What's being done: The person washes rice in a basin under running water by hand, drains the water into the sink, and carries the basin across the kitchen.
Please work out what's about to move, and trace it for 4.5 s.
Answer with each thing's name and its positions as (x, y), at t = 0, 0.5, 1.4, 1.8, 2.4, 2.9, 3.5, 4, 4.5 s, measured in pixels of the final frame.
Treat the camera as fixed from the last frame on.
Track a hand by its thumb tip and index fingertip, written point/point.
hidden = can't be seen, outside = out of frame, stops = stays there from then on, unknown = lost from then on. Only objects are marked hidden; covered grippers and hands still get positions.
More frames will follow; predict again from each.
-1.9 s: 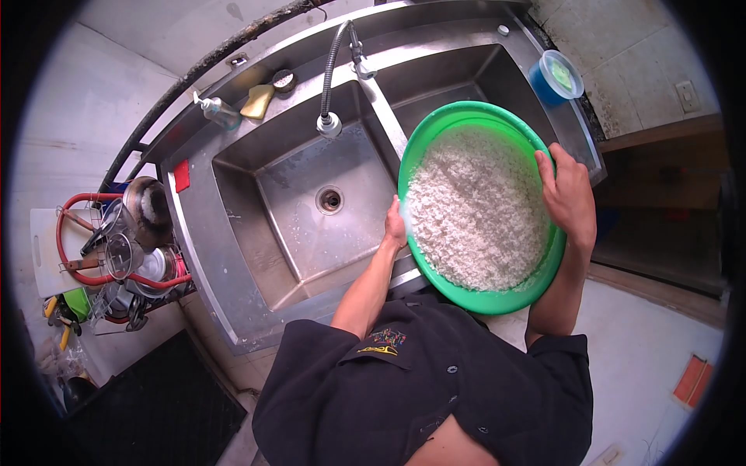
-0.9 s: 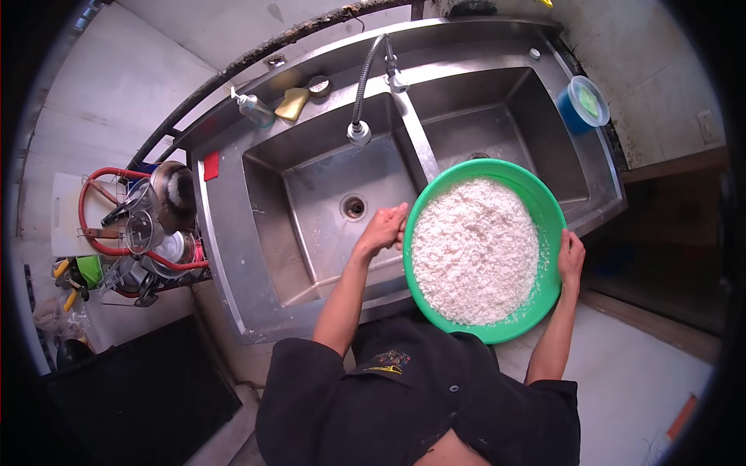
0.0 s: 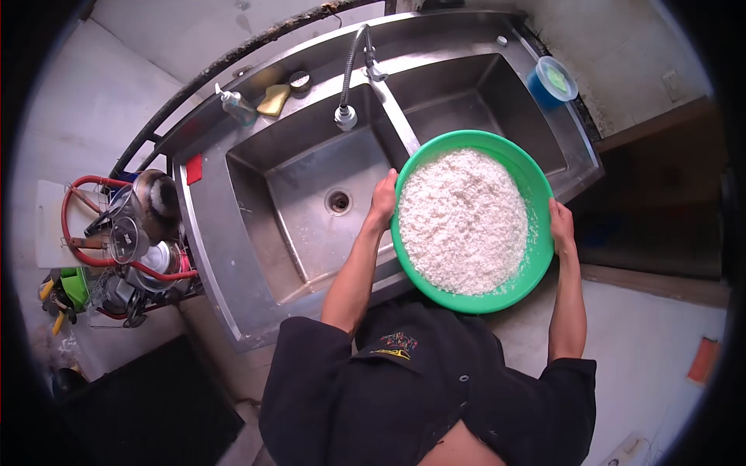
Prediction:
left hand: (395, 169)/(412, 180) (400, 198)/(421, 198) (399, 201)/(419, 200) (400, 201)/(420, 199) (401, 201)/(418, 200) (403, 198)/(422, 196) stops
right hand: (552, 198)/(548, 213) (553, 174)/(560, 191) (552, 173)/(561, 187) (550, 172)/(560, 186) (551, 173)/(559, 187) stops

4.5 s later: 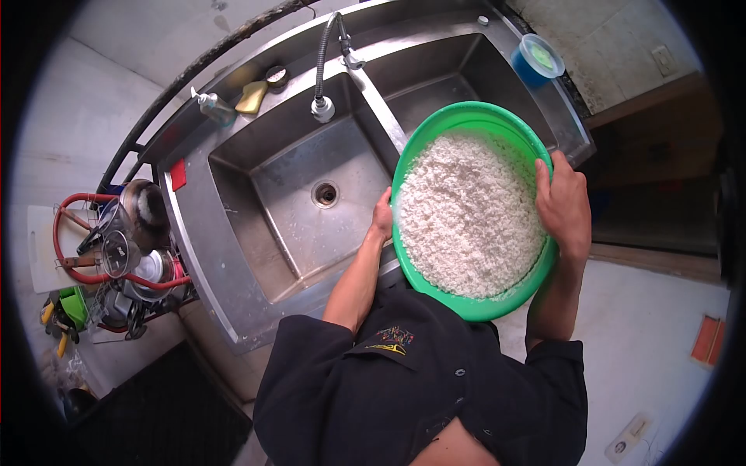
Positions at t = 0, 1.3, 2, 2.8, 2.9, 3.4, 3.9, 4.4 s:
green plastic basin of rice: (473, 211) (475, 214) (476, 215) (314, 381) (280, 432) outside outside outside
left hand: (390, 186)/(414, 187) (381, 175)/(401, 179) (340, 179)/(341, 192) (241, 421)/(262, 413) (243, 460)/(261, 454) outside outside outside
right hand: (542, 161)/(549, 173) (562, 187)/(561, 201) (562, 191)/(565, 203) (324, 285)/(342, 273) (246, 375)/(264, 360) (222, 460)/(226, 452) outside outside

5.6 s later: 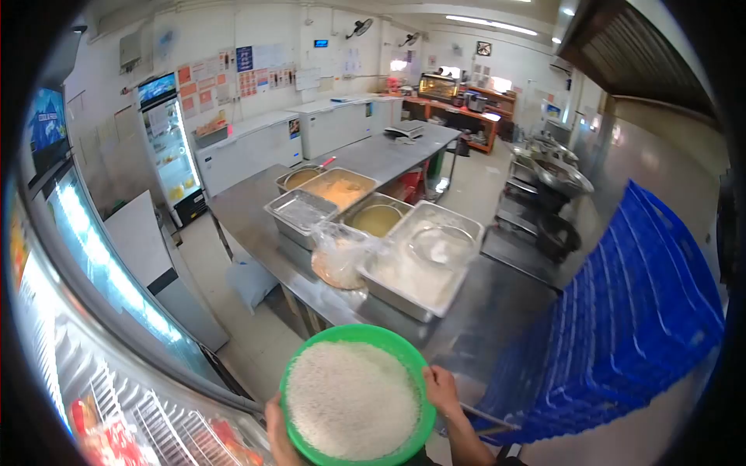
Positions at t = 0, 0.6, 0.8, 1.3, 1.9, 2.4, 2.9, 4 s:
green plastic basin of rice: (358, 397) (237, 259) (230, 232) (224, 194) (229, 174) (259, 153) (308, 135) (397, 113)
left hand: (280, 388)/(295, 386) (191, 247)/(199, 250) (195, 215)/(199, 220) (196, 180)/(200, 184) (216, 158)/(215, 164) (248, 137)/(246, 141) (298, 120)/(298, 123) (387, 103)/(386, 105)
right hand: (426, 368)/(430, 377) (264, 217)/(268, 226) (255, 202)/(258, 209) (244, 173)/(246, 181) (238, 161)/(237, 167) (267, 147)/(266, 151) (316, 128)/(316, 132) (407, 108)/(408, 110)

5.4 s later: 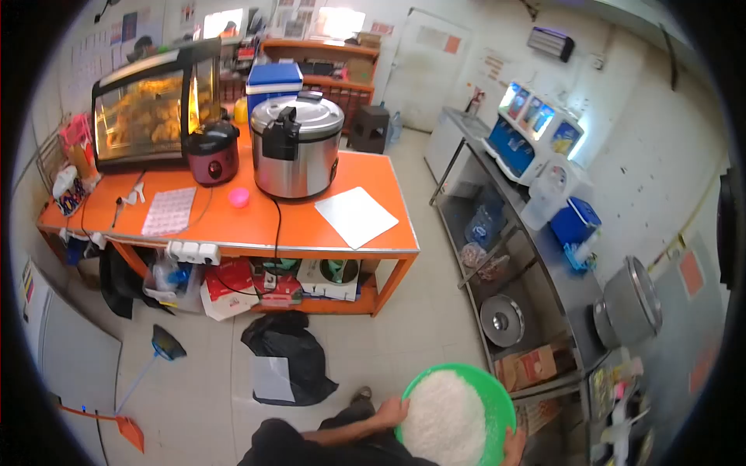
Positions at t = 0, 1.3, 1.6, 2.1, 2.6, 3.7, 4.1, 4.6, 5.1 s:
green plastic basin of rice: (456, 421) (373, 163) (376, 163) (376, 163) (376, 163) hidden hidden hidden hidden
left hand: (410, 399)/(402, 402) (357, 146)/(358, 153) (356, 89)/(360, 95) (310, 72)/(316, 74) (271, 103)/(272, 107) (181, 90)/(184, 87) (168, 95)/(168, 91) (164, 93)/(164, 92) (163, 89)/(164, 90)
right hand: (510, 425)/(513, 428) (402, 134)/(399, 137) (376, 107)/(377, 108) (338, 92)/(339, 93) (291, 89)/(292, 90) (186, 80)/(185, 80) (171, 86)/(170, 87) (161, 89)/(160, 89) (162, 88)/(161, 88)

